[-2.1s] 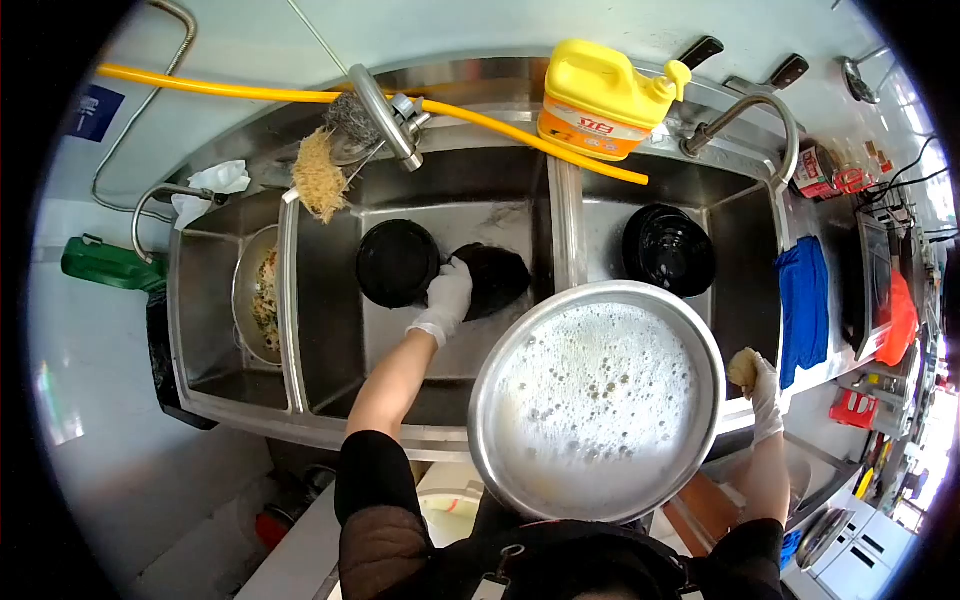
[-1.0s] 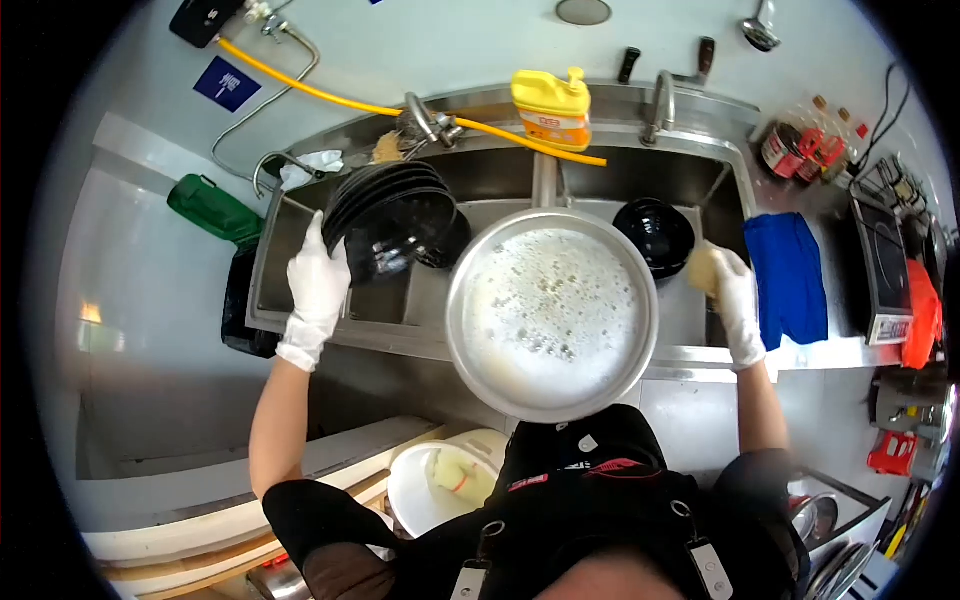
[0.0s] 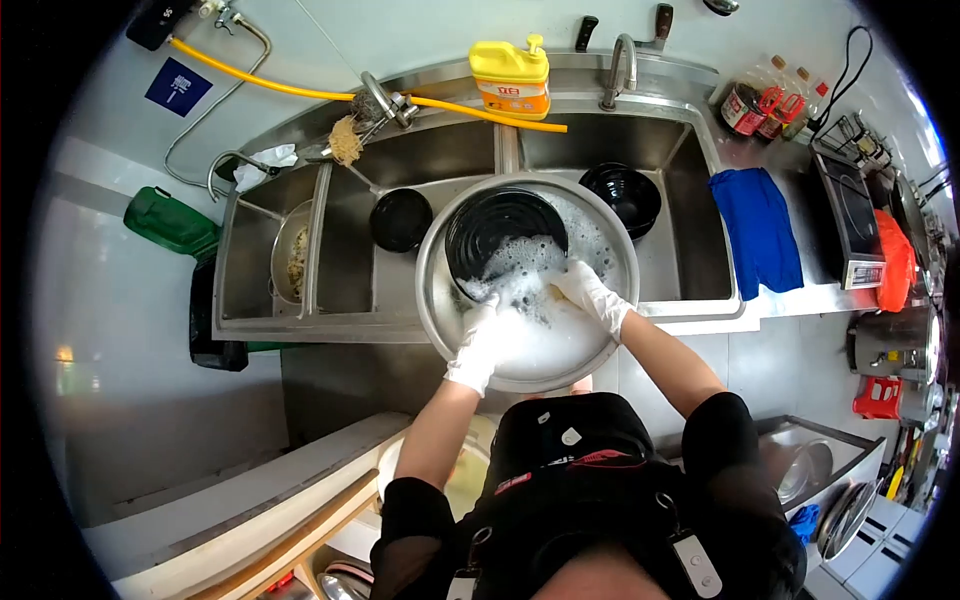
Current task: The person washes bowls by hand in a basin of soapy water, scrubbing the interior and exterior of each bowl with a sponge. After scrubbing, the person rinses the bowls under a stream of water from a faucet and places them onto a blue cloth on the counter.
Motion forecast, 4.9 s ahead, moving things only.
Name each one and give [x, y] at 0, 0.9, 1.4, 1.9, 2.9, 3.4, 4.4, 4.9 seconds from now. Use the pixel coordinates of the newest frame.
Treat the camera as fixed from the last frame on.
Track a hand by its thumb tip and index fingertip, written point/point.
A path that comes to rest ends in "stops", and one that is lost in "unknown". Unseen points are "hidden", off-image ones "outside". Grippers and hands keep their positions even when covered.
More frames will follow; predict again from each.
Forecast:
beige loofah sponge: [557, 291] [556, 290] [555, 243] [488, 284] [506, 226] [494, 246] [572, 195] [573, 197]
large black ribbed bowl: [509, 249] [534, 256] [525, 263] [528, 267] [532, 275] [538, 275] [540, 251] [517, 236]
left hand: [498, 290]/[497, 293] [521, 299]/[521, 287] [504, 300]/[505, 284] [507, 313]/[516, 305] [517, 319]/[519, 293] [512, 315]/[512, 289] [512, 267]/[510, 256] [441, 240]/[464, 220]
right hand: [545, 276]/[557, 271] [573, 304]/[573, 291] [561, 257]/[562, 248] [487, 301]/[474, 272] [518, 242]/[503, 225] [509, 264]/[500, 249] [576, 212]/[574, 184] [585, 205]/[571, 179]

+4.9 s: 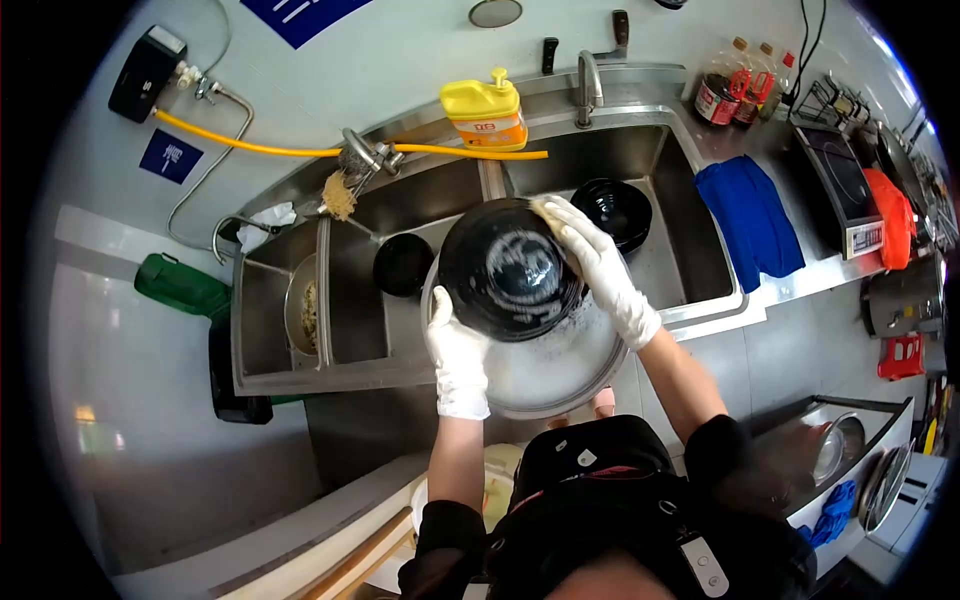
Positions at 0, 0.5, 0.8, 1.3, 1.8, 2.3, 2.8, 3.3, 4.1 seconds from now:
beige loofah sponge: [552, 228] [504, 209] [532, 260] [652, 211] [636, 236] [629, 203] [593, 239] [559, 275] [513, 333]
large black ribbed bowl: [510, 270] [513, 261] [499, 242] [597, 165] [616, 209] [607, 211] stops
large black ribbed bowl: hidden hidden hidden [542, 285] [542, 285] [541, 286] [539, 298] [530, 301] [531, 293]
left hand: [436, 286]/[455, 264] [465, 279]/[478, 257] [442, 270]/[451, 255] [601, 237]/[603, 223] [516, 320]/[512, 334] [528, 322]/[528, 328] [495, 314]/[523, 309] [486, 315]/[496, 306] [481, 314]/[499, 305]
right hand: [564, 234]/[548, 210] [527, 227]/[514, 197] [549, 277]/[532, 260] [664, 178]/[644, 208] [637, 215]/[635, 221] [639, 201]/[633, 193] [547, 334]/[532, 322] [559, 284]/[556, 266] [510, 365]/[511, 329]

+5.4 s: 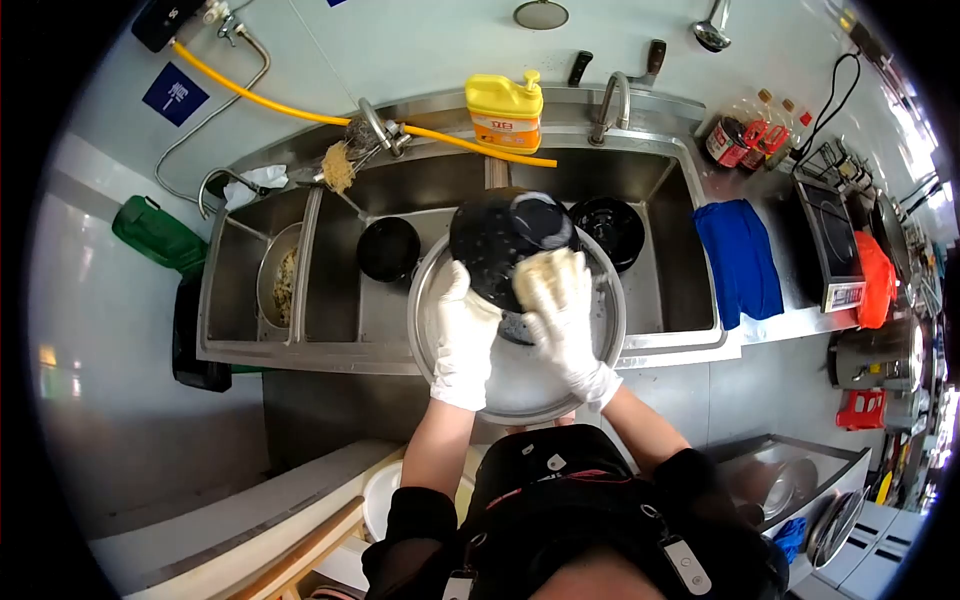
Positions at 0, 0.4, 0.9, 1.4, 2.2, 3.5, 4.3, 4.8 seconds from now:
beige loofah sponge: [537, 280] [559, 205] [564, 224] [667, 246] [640, 241] [486, 295] [541, 259] [514, 335]
large black ribbed bowl: [511, 247] [509, 247] [508, 238] [631, 183] [609, 231] stops
left hand: [458, 261]/[479, 239] [452, 272]/[463, 248] [450, 261]/[465, 244] [639, 231]/[660, 208] [515, 342]/[519, 344] [476, 317]/[493, 311] [469, 321]/[487, 313] [461, 314]/[479, 312]
right hand: [529, 312]/[529, 271] [568, 221]/[565, 194] [570, 235]/[565, 215] [672, 213]/[662, 224] [653, 235]/[641, 236] [488, 323]/[481, 294] [545, 272]/[539, 259] [514, 357]/[506, 326]

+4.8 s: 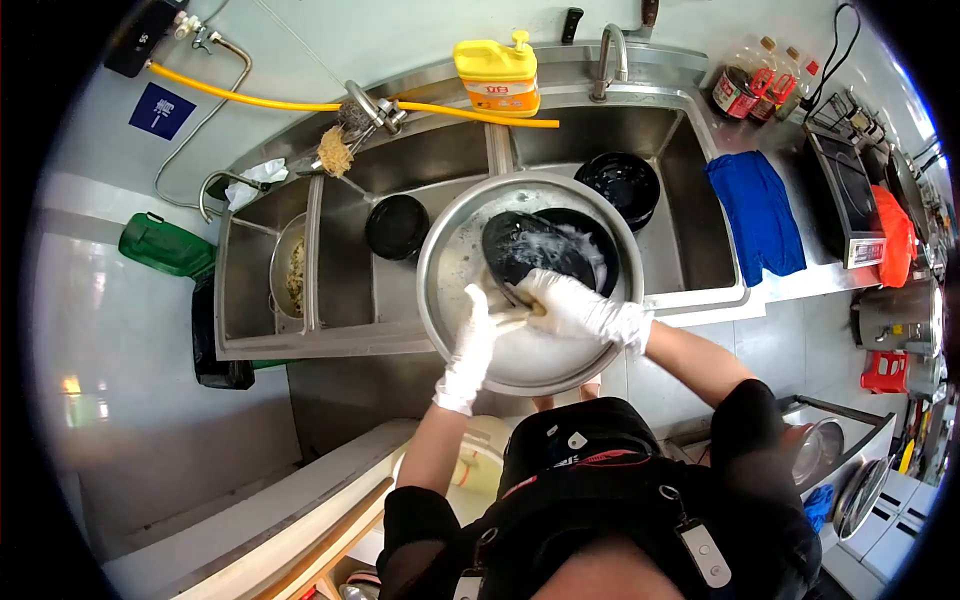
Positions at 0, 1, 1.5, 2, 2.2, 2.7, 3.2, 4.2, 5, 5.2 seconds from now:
beige loofah sponge: [526, 301] [566, 195] [503, 156] [537, 177] [553, 212] [674, 200] [647, 223] [516, 220] [546, 241] [485, 268]
large black ribbed bowl: [537, 261] [493, 222] [499, 226] [491, 214] [502, 199] [626, 137] [617, 187] stops
large black ribbed bowl: [582, 247] [582, 247] [582, 247] [582, 247] [582, 247] [582, 247] [536, 258] [532, 277] [524, 276] [532, 275]
left hand: [470, 284]/[490, 281] [415, 254]/[440, 231] [449, 257]/[456, 231] [435, 248]/[442, 228] [448, 234]/[454, 216] [608, 179]/[617, 130] [514, 284]/[515, 291] [479, 282]/[495, 275] [466, 288]/[482, 281] [465, 286]/[484, 273]
right hand: [527, 325]/[517, 293] [559, 235]/[558, 186] [519, 188]/[510, 149] [552, 202]/[539, 181] [559, 214]/[556, 206] [666, 163]/[662, 173] [651, 198]/[645, 210] [520, 229]/[520, 220] [545, 259]/[538, 252] [493, 289]/[483, 270]

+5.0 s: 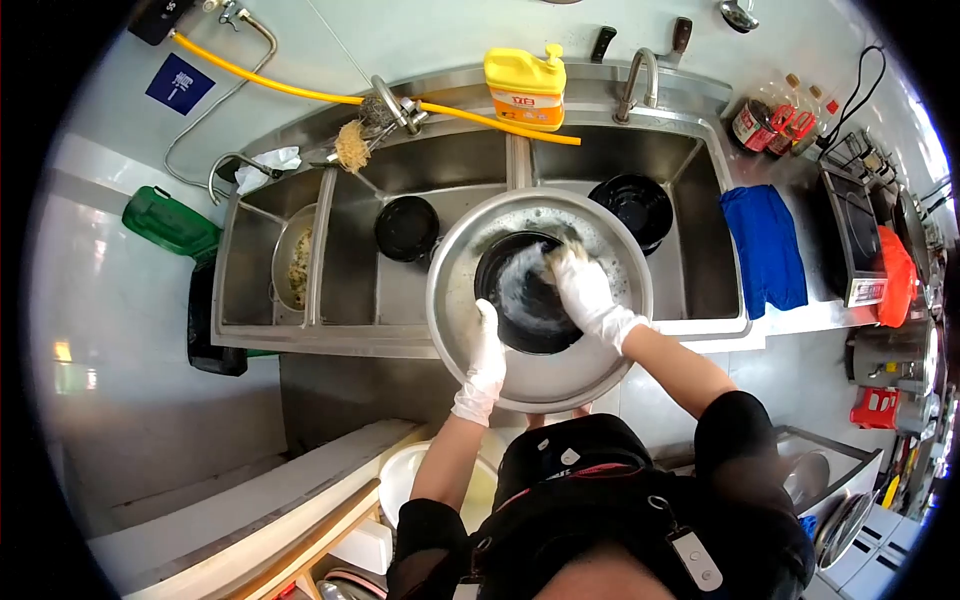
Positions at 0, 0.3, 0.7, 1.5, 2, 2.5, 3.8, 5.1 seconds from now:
beige loofah sponge: [561, 259] [499, 283] [544, 324] [574, 257] [474, 273] [498, 201] [557, 219] hidden
large black ribbed bowl: [534, 292] [543, 292] [529, 288] [503, 269] [513, 253] [505, 272] [515, 245] [631, 208]
left hand: [478, 300]/[492, 294] [478, 298]/[496, 286] [482, 301]/[495, 296] [445, 286]/[462, 275] [464, 274]/[476, 268] [447, 272]/[461, 263] [457, 263]/[471, 243] [394, 259]/[395, 271]
right hand: [558, 278]/[552, 270] [505, 304]/[497, 284] [538, 336]/[537, 313] [567, 249]/[569, 242] [494, 292]/[477, 263] [510, 245]/[491, 211] [566, 246]/[556, 225] [656, 229]/[651, 237]

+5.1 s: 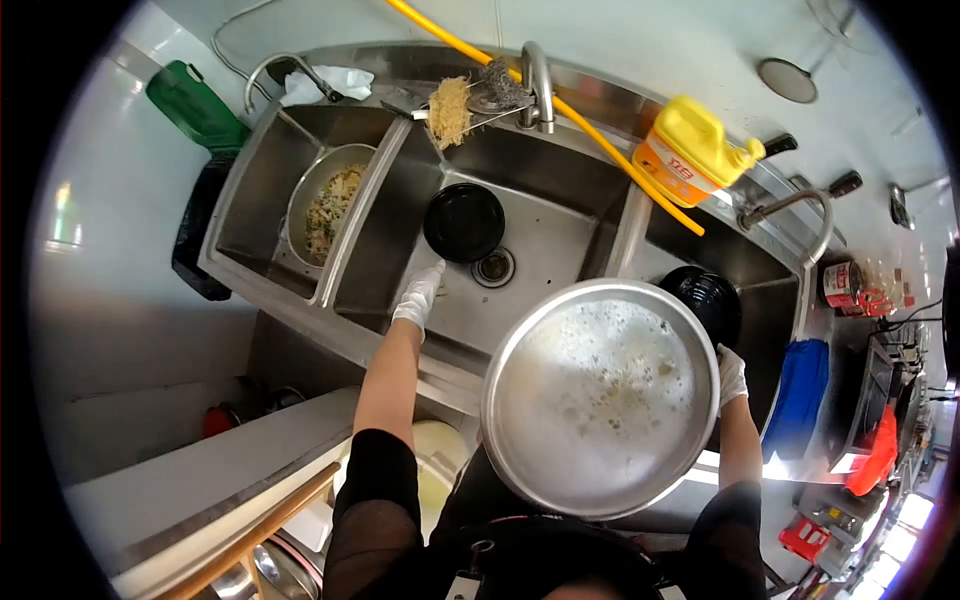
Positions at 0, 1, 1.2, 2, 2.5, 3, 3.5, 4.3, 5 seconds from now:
beige loofah sponge: hidden [740, 410] [739, 417] [739, 429] [747, 422] [709, 421] [652, 394] [640, 450] hidden
stack of black bowls: [463, 222] [471, 199] [479, 195] [505, 205] [465, 209] [563, 354] [643, 393] [612, 394] [612, 394]
small black bowl: hidden hidden hidden hidden hidden [528, 352] [615, 389] [604, 416] [630, 419]
left hand: [443, 261]/[437, 272] [450, 195]/[448, 197] [463, 190]/[461, 189] [489, 206]/[499, 187] [432, 209]/[448, 184] [477, 328]/[464, 283] [587, 378]/[589, 335] [577, 420]/[578, 409] [602, 439]/[605, 390]
right hand: [718, 341]/[710, 347] [753, 396]/[741, 396] [750, 404]/[739, 403] [752, 417]/[744, 417] [763, 411]/[754, 407] [719, 411]/[727, 381] [668, 366]/[679, 351] [646, 461]/[646, 450] [624, 409]/[619, 403]

